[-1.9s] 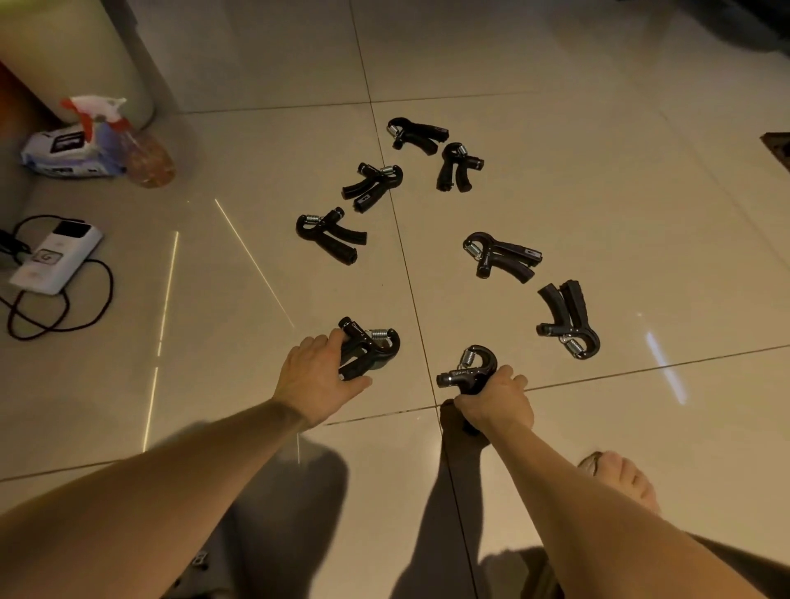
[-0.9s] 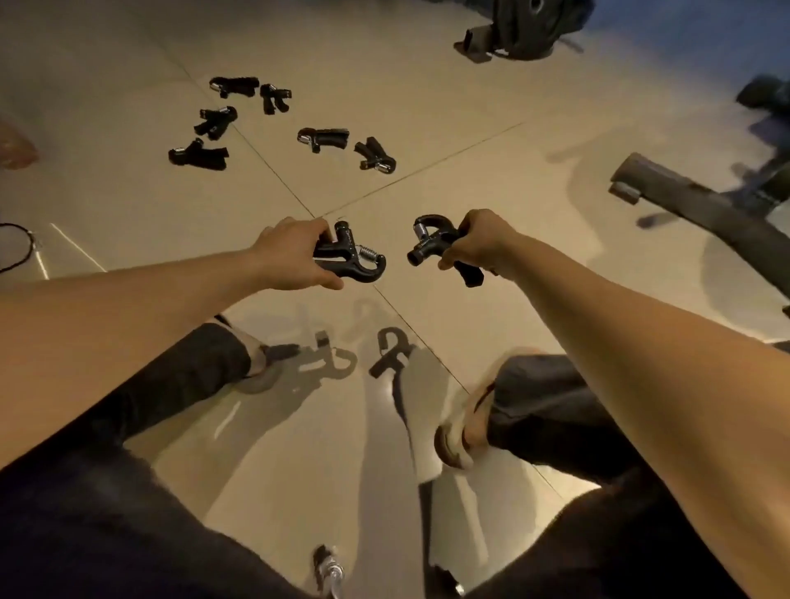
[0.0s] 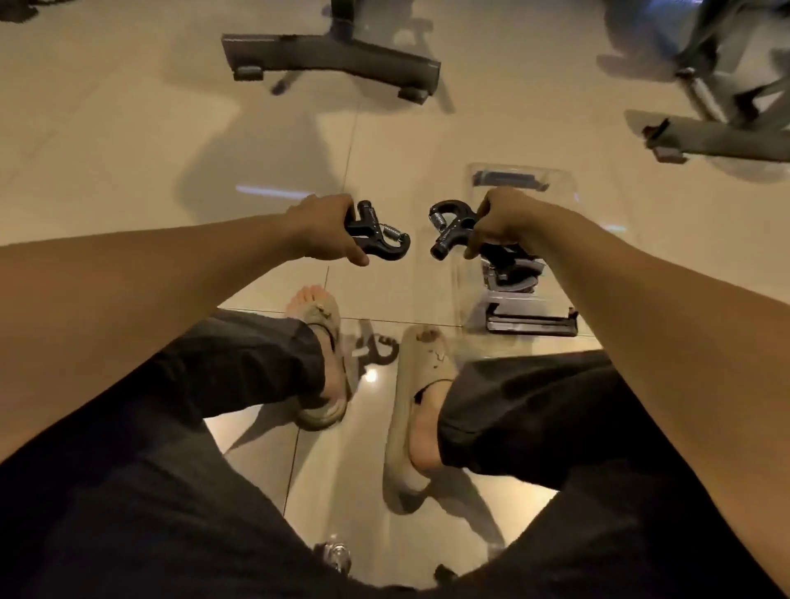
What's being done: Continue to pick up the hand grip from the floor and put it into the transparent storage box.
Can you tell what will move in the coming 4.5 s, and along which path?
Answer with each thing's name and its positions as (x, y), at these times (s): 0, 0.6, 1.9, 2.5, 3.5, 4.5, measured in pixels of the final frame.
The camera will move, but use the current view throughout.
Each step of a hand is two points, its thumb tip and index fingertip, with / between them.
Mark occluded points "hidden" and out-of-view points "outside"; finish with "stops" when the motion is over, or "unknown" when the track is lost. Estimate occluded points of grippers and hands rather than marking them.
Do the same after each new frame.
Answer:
black hand grip: (374, 235) (502, 234) (482, 181) (471, 173) (525, 231) (514, 223)
black hand grip: (467, 233) (611, 262) (501, 222) stops
left hand: (370, 265)/(354, 229) (495, 256)/(482, 225) (492, 195)/(467, 186) (477, 192)/(452, 177) (515, 193)/(510, 190) (483, 233)/(471, 192)
right hand: (460, 256)/(480, 229) (599, 286)/(613, 265) (505, 223)/(499, 202) (506, 202)/(509, 193) (518, 190)/(525, 199) (520, 233)/(521, 211)

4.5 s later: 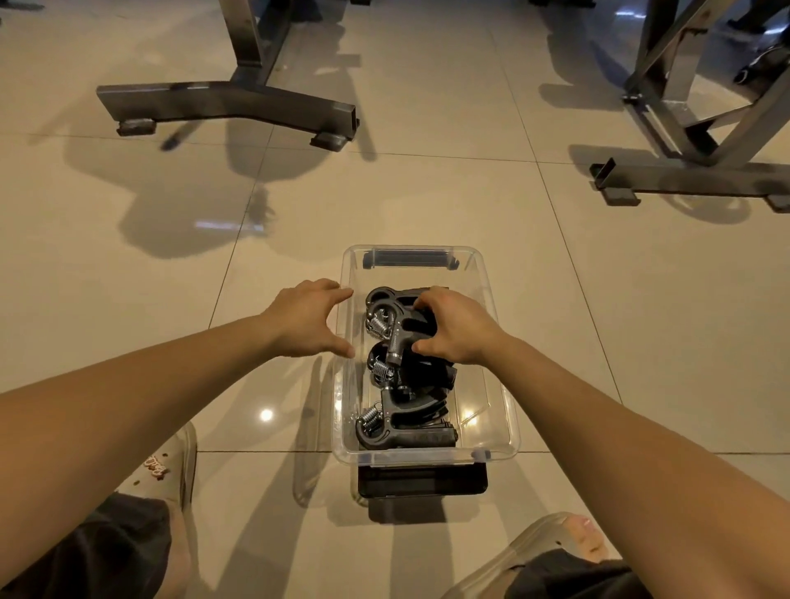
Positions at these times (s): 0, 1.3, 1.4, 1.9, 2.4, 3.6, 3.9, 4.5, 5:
black hand grip: (405, 329) (397, 366) (407, 364) stops
left hand: (357, 350)/(350, 287) (342, 389)/(341, 304) (318, 403)/(321, 321) outside outside outside outside outside outside
right hand: (410, 344)/(416, 310) (403, 349)/(405, 327) (374, 346)/(382, 329) (68, 379)/(94, 355) outside outside outside outside outside

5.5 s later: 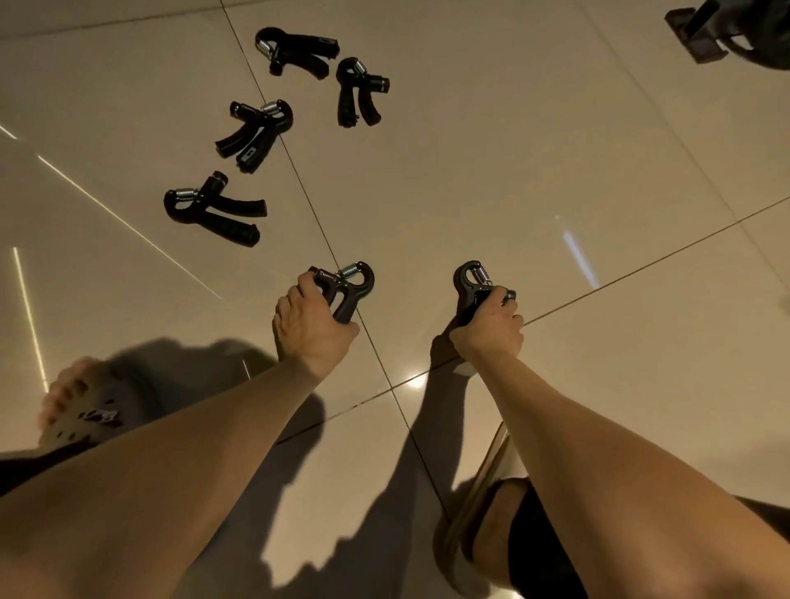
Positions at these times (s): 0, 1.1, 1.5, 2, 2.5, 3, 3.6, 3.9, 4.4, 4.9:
black hand grip: (478, 294) outside outside hidden hidden hidden outside outside outside outside
black hand grip: (342, 291) outside outside outside hidden hidden outside outside outside outside
left hand: (353, 326)/(314, 282) outside outside outside unknown
right hand: (461, 335)/(494, 299) outside outside unknown

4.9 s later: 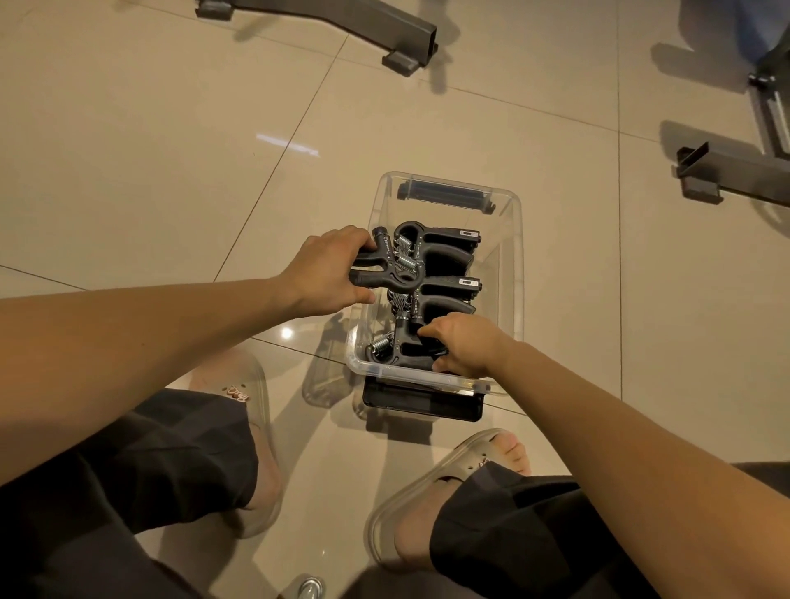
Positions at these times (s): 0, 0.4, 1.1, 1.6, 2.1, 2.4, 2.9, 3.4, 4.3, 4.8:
black hand grip: (384, 264) (415, 245) (431, 242) (441, 235) (420, 251) (411, 255) (412, 317) (406, 342) (404, 356) hidden
left hand: (379, 300)/(371, 253) (412, 279)/(398, 228) (401, 226)/(404, 212) (421, 227)/(404, 221) (419, 226)/(403, 233) (415, 222)/(396, 237) (364, 318)/(387, 240) (362, 322)/(380, 235) (281, 314)/(306, 252) outside
right hand: (433, 363)/(417, 324) (447, 246)/(451, 268) (452, 183)/(449, 211) (421, 248)/(428, 245) (426, 244)/(422, 250) (431, 285)/(426, 239) (431, 340)/(429, 306) (425, 358)/(420, 326) (370, 305)/(381, 297) (24, 230)/(77, 209)

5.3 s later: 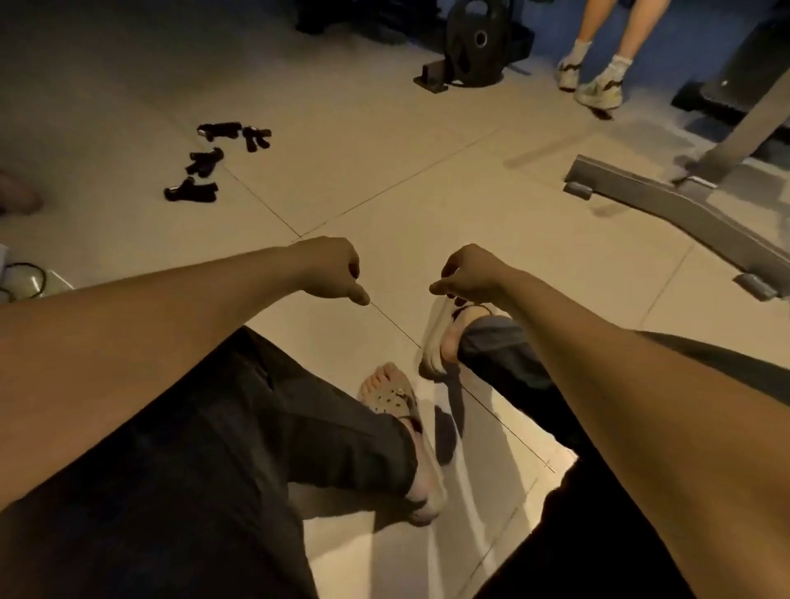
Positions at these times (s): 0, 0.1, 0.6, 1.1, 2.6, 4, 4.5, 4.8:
black hand grip: (191, 191) (191, 191) (191, 191) (191, 191) (182, 201) (186, 151) (191, 99) (261, 113)
black hand grip: (205, 162) (205, 162) (205, 162) (205, 162) (212, 160) (232, 132) (244, 61) (316, 78)
left hand: (373, 298)/(354, 277) (339, 271)/(321, 255) (216, 181)/(197, 172) (186, 162)/(166, 167) (189, 205)/(170, 204) (195, 156)/(173, 149) (200, 115)/(181, 90) (263, 132)/(257, 102)
right hand: (427, 287)/(445, 290) (390, 262)/(408, 265) (255, 153)/(271, 152) (208, 134)/(219, 133) (203, 168)/(225, 162) (228, 136)/(242, 130) (241, 75)/(255, 58) (315, 93)/(325, 77)

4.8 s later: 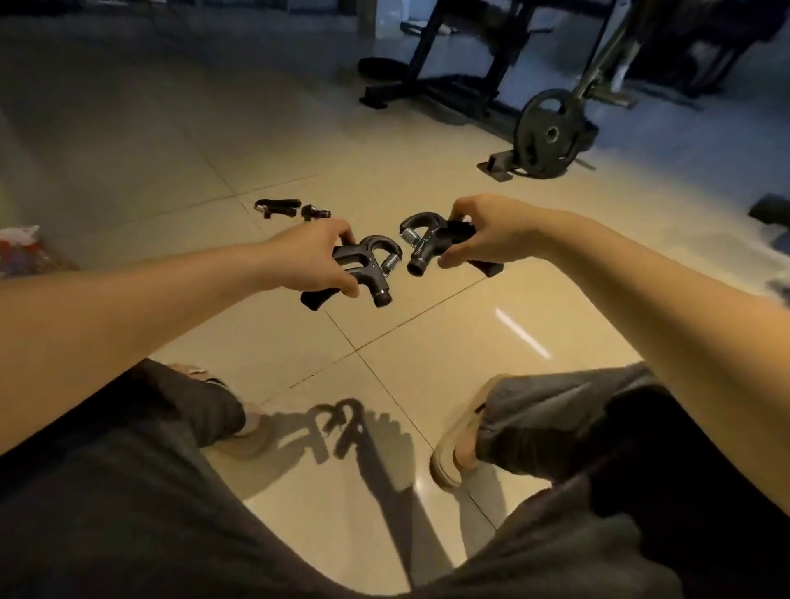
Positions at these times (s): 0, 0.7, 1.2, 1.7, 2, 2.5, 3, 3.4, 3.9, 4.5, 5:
black hand grip: (360, 267) outside outside outside outside outside outside outside outside outside outside
black hand grip: (442, 241) outside hidden hidden hidden outside outside outside outside stops
left hand: (362, 293)/(356, 251) outside outside outside outside outside outside outside outside outside outside
right hand: (438, 259)/(447, 234) outside unknown

